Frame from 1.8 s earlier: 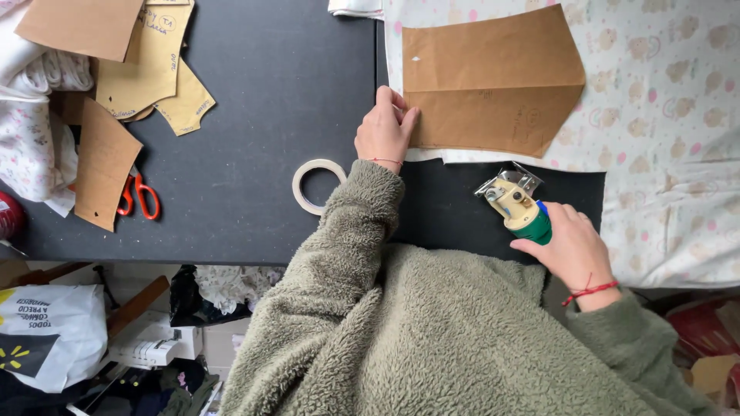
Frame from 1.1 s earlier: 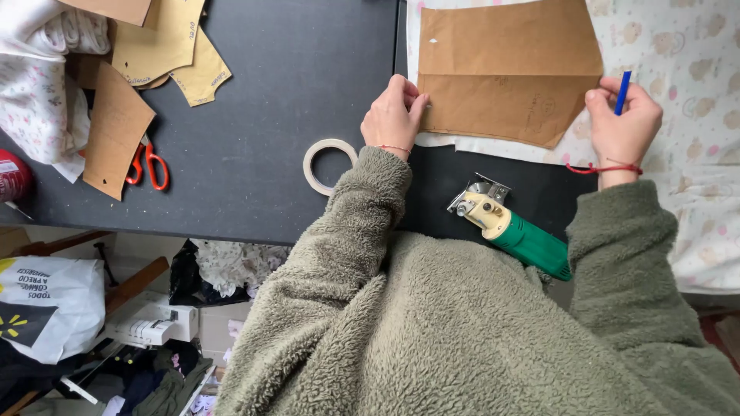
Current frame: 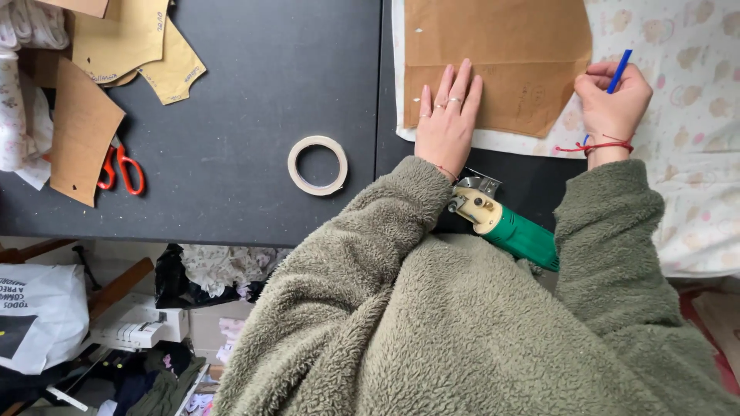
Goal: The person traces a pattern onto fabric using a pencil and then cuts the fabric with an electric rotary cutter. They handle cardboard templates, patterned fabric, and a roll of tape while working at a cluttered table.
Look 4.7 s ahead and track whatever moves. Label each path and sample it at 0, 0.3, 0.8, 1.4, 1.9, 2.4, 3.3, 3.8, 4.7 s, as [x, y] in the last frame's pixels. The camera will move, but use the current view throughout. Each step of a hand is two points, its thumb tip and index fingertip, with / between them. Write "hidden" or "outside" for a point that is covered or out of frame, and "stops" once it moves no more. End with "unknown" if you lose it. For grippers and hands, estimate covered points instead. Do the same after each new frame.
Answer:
brown cardboard sleeve template with center fold: [496, 62] [494, 59] [505, 39] [493, 62] [524, 32] [505, 49] [486, 38] [473, 40] [496, 48]
blue pen: [614, 84] [630, 62] [430, 62] [419, 5] outside outside [615, 81] [601, 123] [600, 118]
left hand: [460, 112]/[475, 74] [464, 111]/[474, 71] [470, 116]/[472, 95] [472, 105]/[478, 67] [471, 99]/[479, 63] [474, 103]/[487, 61] [546, 113]/[597, 16] [511, 100]/[547, 31] [414, 99]/[436, 76]
right hand: [583, 78]/[594, 70] [603, 57]/[597, 60] [423, 73]/[421, 69] outside outside outside [610, 74]/[612, 69] [589, 118]/[594, 110] [572, 122]/[573, 116]

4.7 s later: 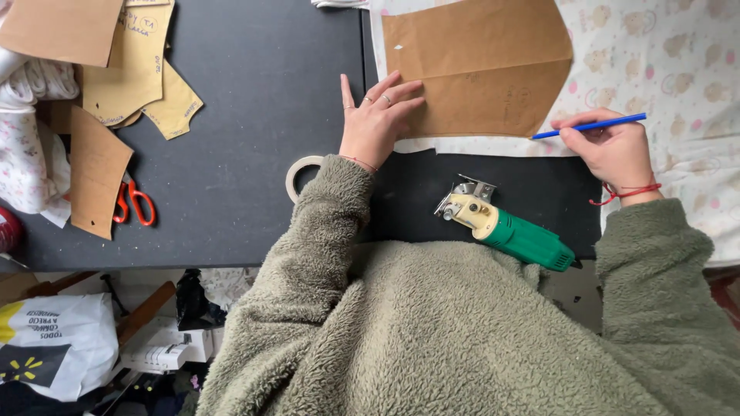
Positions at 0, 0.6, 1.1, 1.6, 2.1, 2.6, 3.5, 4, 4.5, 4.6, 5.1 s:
brown cardboard sleeve template with center fold: [476, 69] [493, 53] [554, 81] outside outside outside outside outside outside outside outside
blue pen: [590, 126] [607, 67] [719, 91] [631, 29] outside outside outside outside outside outside outside
large white fabric with pastel print: [647, 87] [647, 87] [647, 87] [647, 87] [647, 87] [647, 87] [647, 87] [647, 87] [647, 87] [647, 87] outside
left hand: [402, 125]/[420, 102] [409, 90]/[386, 46] [437, 113]/[403, 31] [523, 3]/outside outside outside outside outside outside outside outside
right hand: [563, 132]/[563, 126] [577, 71]/[583, 59] [633, 87]/[671, 81] [565, 35]/[580, 29] outside outside outside outside stops

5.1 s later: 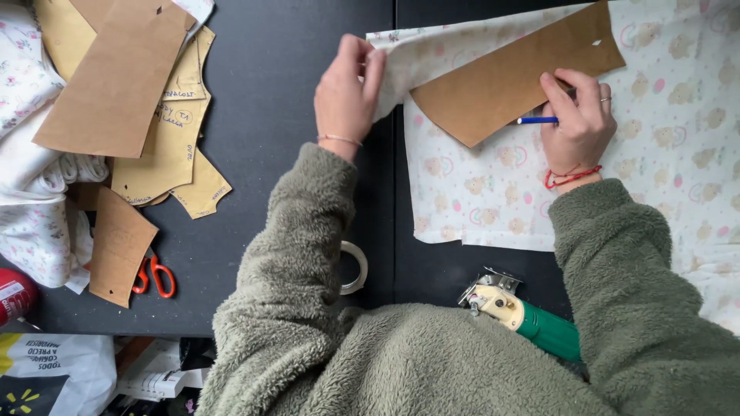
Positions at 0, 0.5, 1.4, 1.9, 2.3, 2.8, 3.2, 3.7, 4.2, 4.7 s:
brown cardboard sleeve template with center fold: [518, 73] [509, 68] [493, 58] [485, 60] [488, 53] [531, 37] [453, 64] [476, 42] [470, 46] [486, 45]
blue pen: [539, 120] [536, 118] [517, 112] [550, 79] [649, 68] [423, 62] [386, 36] [498, 65] [493, 69] [635, 48]
large white fabric with pastel print: [636, 150] [632, 148] [600, 175] stops
left hand: [382, 52]/[370, 57] [366, 26]/[355, 10] [385, 75]/[414, 48] [446, 97]/[445, 55] [448, 93]/[461, 55] [475, 114]/[468, 88] [472, 116]/[469, 81] [399, 89]/[420, 78] [395, 96]/[429, 68] [446, 77]/[470, 63]
right hand: [562, 100]/[546, 79] [553, 101]/[540, 77] [537, 88]/[512, 75] [532, 87]/[545, 59] [646, 38]/[622, 34] [414, 81]/[414, 80] [389, 24]/[388, 40] [468, 69]/[472, 69] [471, 74]/[471, 72] [613, 50]/[615, 47]

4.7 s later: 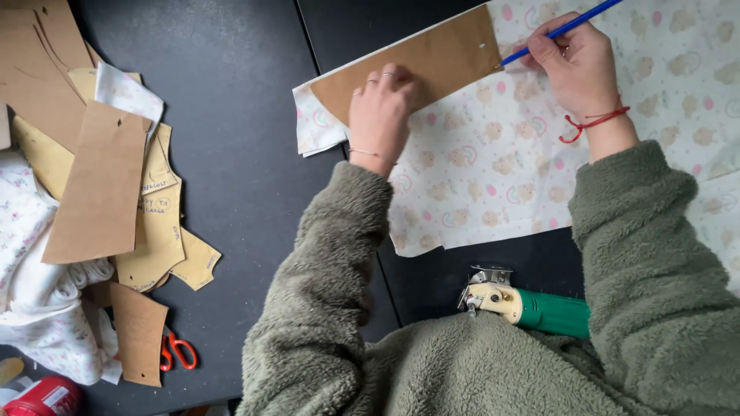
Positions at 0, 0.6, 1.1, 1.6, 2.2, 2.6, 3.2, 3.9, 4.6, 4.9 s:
brown cardboard sleeve template with center fold: [428, 65] [402, 79] [343, 74] [277, 236] stops
blue pen: [558, 31] [540, 98] [609, 230] [592, 234] stops
green electric rotary cutter: [523, 306] [523, 306] [523, 306] [511, 325] [553, 313] [545, 300] [552, 271] [564, 225] [586, 177] [582, 158]
left hand: [395, 105]/[413, 87] [483, 70]/[491, 37] [378, 113]/[396, 81] [331, 277]/[346, 246] [491, 260]/[504, 243] [490, 259]/[503, 247] [490, 258]/[501, 248] stops
right hand: [536, 40]/[537, 36] [538, 84]/[537, 75] [618, 254]/[613, 219] [525, 347]/[526, 312] [535, 321]/[542, 303] [526, 302]/[533, 292] [532, 270]/[538, 264] [548, 227]/[551, 229] [570, 191]/[575, 185] [568, 174]/[575, 169]

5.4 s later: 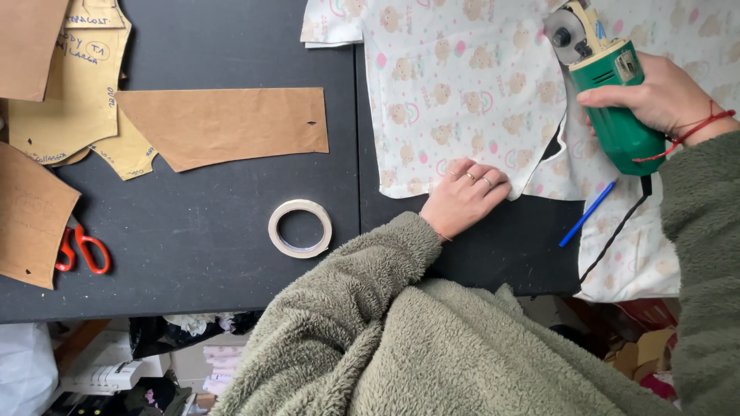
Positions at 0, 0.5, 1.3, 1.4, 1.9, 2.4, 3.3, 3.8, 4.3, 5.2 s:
green electric rotary cutter: [608, 90] [637, 21] outside [567, 2] [505, 11] [450, 18] [566, 217] [556, 258] [546, 246] [490, 218]
sleeve-shaped printed fabric piece: hidden hidden hidden hidden hidden hidden [455, 163] [461, 160] [461, 168] [465, 149]
left hand: [490, 192]/[505, 182] [495, 194]/[501, 183] [499, 189]/[506, 176] [499, 189]/[506, 175] [498, 189]/[503, 178] [497, 187]/[500, 176] [459, 263]/[469, 255] [461, 264]/[478, 246] [462, 268]/[478, 249] [463, 272]/[480, 258]
right hand: [586, 99]/[591, 92] [652, 62]/[640, 8] [620, 31]/outside [606, 32]/outside [544, 41]/outside [486, 53]/[459, 1] [562, 249]/[565, 205] [552, 282]/[555, 248] [546, 270]/[545, 233] [494, 246]/[494, 209]

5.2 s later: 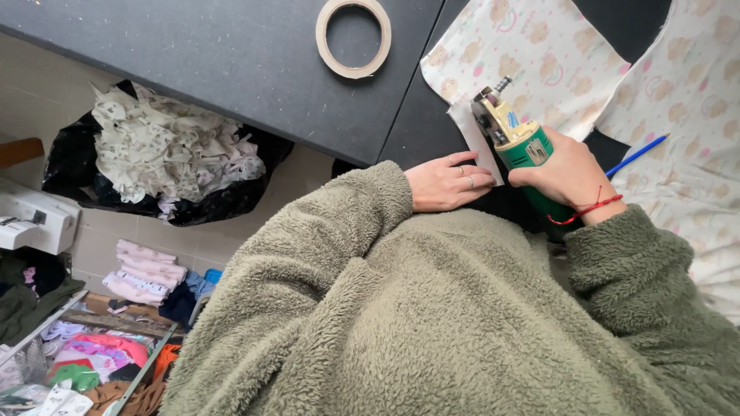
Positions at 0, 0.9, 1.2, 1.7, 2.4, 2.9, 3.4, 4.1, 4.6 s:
green electric rotary cutter: [520, 148] [468, 83] [431, 139] [379, 107] [368, 114] [388, 84] [427, 43] [469, 1] outside
sleeve-shaped printed fabric piece: [532, 69] [507, 11] stops
thin white fabric strip: [475, 141] [422, 90] [369, 19] [258, 13] [253, 15] [380, 39] [389, 28] [405, 5] [295, 72]
left hand: [464, 197]/[488, 187] [428, 163]/[432, 162] [330, 23]/[330, 10] [357, 34]/[377, 31] [351, 44]/[363, 44] [349, 45]/[353, 51] [350, 43]/[356, 46] [347, 42]/[355, 41] [247, 72]/[262, 69]
right hand: [512, 176]/[526, 144] [464, 116]/[477, 83] [407, 144]/[431, 135] [358, 93]/[372, 109] [350, 102]/[362, 112] [369, 68]/[380, 80] [413, 23]/[415, 41] outside outside

